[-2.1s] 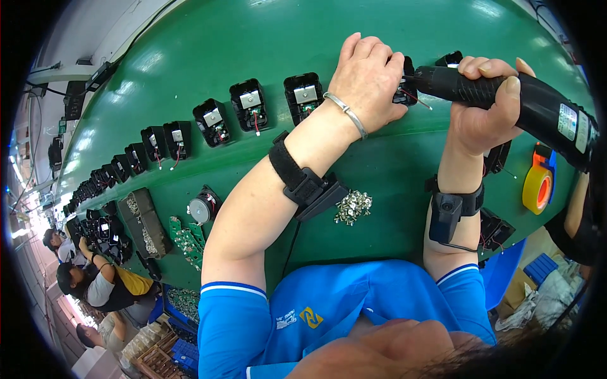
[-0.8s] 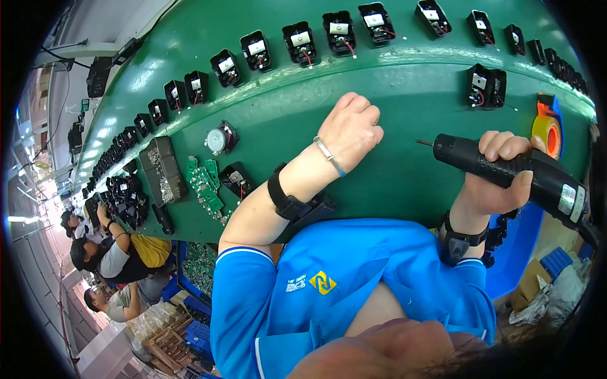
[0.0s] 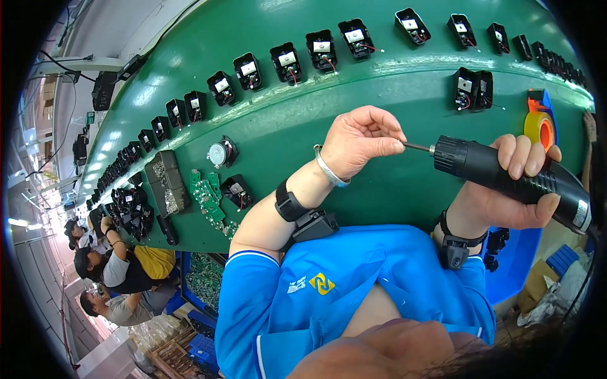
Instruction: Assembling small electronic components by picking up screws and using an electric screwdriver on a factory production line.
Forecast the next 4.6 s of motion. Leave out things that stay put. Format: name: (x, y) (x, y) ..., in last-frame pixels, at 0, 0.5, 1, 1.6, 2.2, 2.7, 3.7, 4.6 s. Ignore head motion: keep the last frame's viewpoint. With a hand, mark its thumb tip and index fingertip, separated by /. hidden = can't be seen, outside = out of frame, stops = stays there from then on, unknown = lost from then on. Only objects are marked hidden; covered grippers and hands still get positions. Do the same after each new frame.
black electric screwdriver: (512, 173) (518, 164) (519, 133) (523, 76) (491, 47) (481, 43) (470, 31) (515, 162)
black plastic housing with wires: (413, 27) (413, 27) (413, 27) (412, 30) (403, 50) (400, 51) (389, 49) (375, 45)
left hand: (397, 145)/(395, 126) (410, 136)/(409, 123) (410, 102)/(413, 107) (419, 55)/(402, 9) (404, 70)/(401, 32) (401, 71)/(399, 32) (391, 72)/(389, 29) (389, 145)/(390, 141)
right hand: (554, 216)/(557, 149) (562, 208)/(565, 135) (570, 175)/(565, 104) (558, 90)/(553, 61) (501, 36)/(501, 22) (486, 30)/(488, 17) (471, 22)/(472, 3) (544, 179)/(544, 134)

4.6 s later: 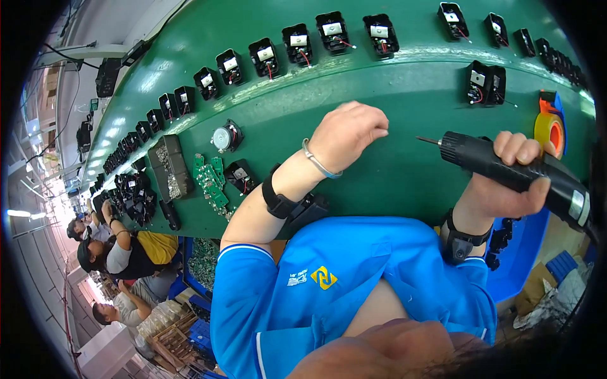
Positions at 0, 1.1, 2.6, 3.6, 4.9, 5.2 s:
black electric screwdriver: (517, 171) (560, 246) (506, 44) (498, 40) (520, 124) (529, 134)
black plastic housing with wires: hidden (499, 164) (411, 38) (411, 38) (393, 23) (393, 23)
left hand: (382, 139)/(383, 135) (481, 166)/(497, 142) (409, 66)/(413, 2) (410, 66)/(415, 5) (386, 143)/(390, 131) (383, 150)/(385, 145)

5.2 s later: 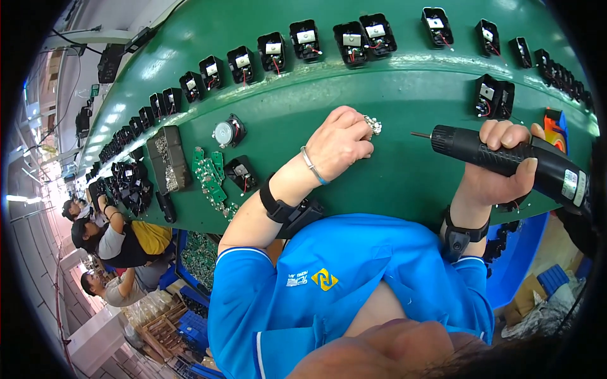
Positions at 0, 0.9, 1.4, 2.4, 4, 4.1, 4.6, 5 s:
black electric screwdriver: (512, 159) (533, 153) (549, 143) hidden (517, 106) (521, 129) (533, 148) (536, 147)
black plastic housing with wires: (437, 27) (437, 27) (437, 27) (421, 49) (411, 43) stops
left hand: (364, 157)/(365, 153) (417, 103)/(420, 110) (431, 58)/(422, 28) (418, 73)/(424, 29) (400, 85)/(403, 56) (394, 132)/(396, 119) (403, 126)/(403, 118) (409, 134)/(413, 129)
right hand: (534, 172)/(536, 124) (574, 193)/(577, 132) unknown

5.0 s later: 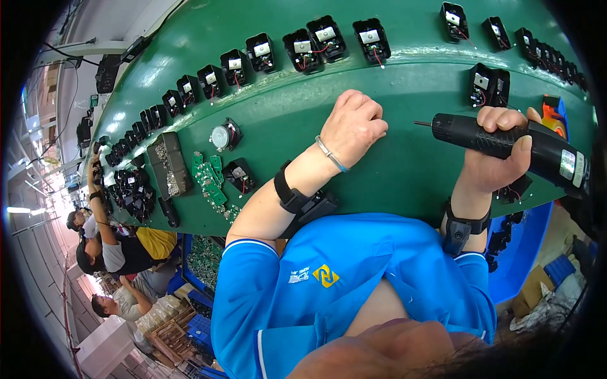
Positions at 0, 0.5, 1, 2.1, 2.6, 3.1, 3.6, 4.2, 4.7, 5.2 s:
black electric screwdriver: (512, 144) (527, 146) (527, 137) (532, 159) (532, 166) (538, 162) (543, 158) (551, 140) (524, 71) (510, 60)
black plastic housing with wires: (454, 22) (454, 22) (454, 22) (454, 22) (454, 22) (454, 22) (454, 22) (445, 28) (425, 48) (426, 51)
left hand: (378, 135)/(381, 129) (394, 116)/(395, 107) (397, 105)/(400, 98) (412, 126)/(414, 116) (420, 119)/(427, 121) (434, 115)/(436, 121) (447, 113)/(449, 121) (445, 48)/(444, 4) (421, 66)/(429, 25) (422, 72)/(432, 11)
right hand: (529, 149)/(530, 106) (551, 155)/(550, 113) (557, 151)/(554, 107) (570, 192)/(570, 138) (564, 215)/(573, 150) (567, 208)/(576, 147) (573, 200)/(578, 143) (578, 176)/(584, 135) (540, 70)/(539, 49) (524, 52)/(521, 36)

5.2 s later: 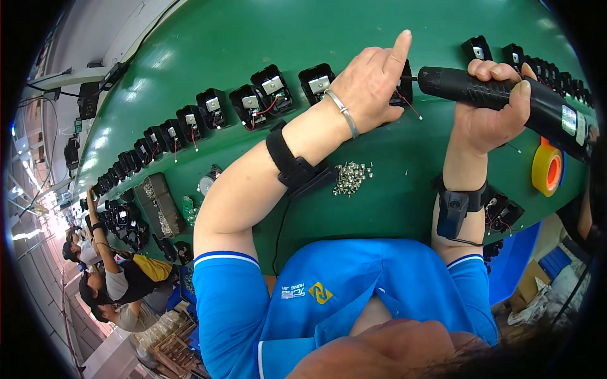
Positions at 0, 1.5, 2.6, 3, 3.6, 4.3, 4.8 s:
black electric screwdriver: (505, 99) (532, 200) (548, 241) (549, 243) (560, 226) (559, 153) (548, 122)
black plastic housing with wires: (477, 51) (477, 51) (477, 51) (477, 51) (480, 55) (443, 82) (455, 90)
left hand: (396, 106)/(407, 33) (407, 163)/(418, 148) (442, 181)/(444, 174) (453, 181)/(450, 179) (481, 81)/(481, 44) (440, 105)/(455, 43) (447, 113)/(468, 49)
right hand: (525, 89)/(522, 65) (549, 206)/(557, 169) (565, 282)/(586, 229) (563, 282)/(585, 229) (572, 268)/(589, 230) (574, 159)/(575, 128) (567, 123)/(563, 101)

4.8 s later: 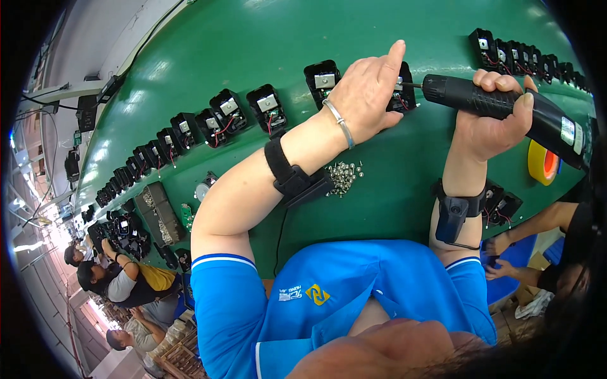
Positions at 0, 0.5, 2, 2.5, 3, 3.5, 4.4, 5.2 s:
black electric screwdriver: (506, 105) (503, 104) (507, 112) (509, 113) (508, 103) (505, 86) (533, 207) (556, 220)
black plastic housing with wires: (399, 88) (401, 89) (410, 92) (411, 92) (411, 92) (408, 86) (353, 58) (353, 58)
left hand: (395, 112)/(401, 43) (396, 112)/(406, 45) (403, 109)/(420, 49) unknown
right hand: (529, 102)/(524, 77) (524, 98)/(522, 74) (524, 111)/(529, 78) (523, 113)/(528, 78) (498, 95)/(508, 60) (477, 74)/(488, 41) (549, 221)/(558, 176) (575, 255)/(589, 204)

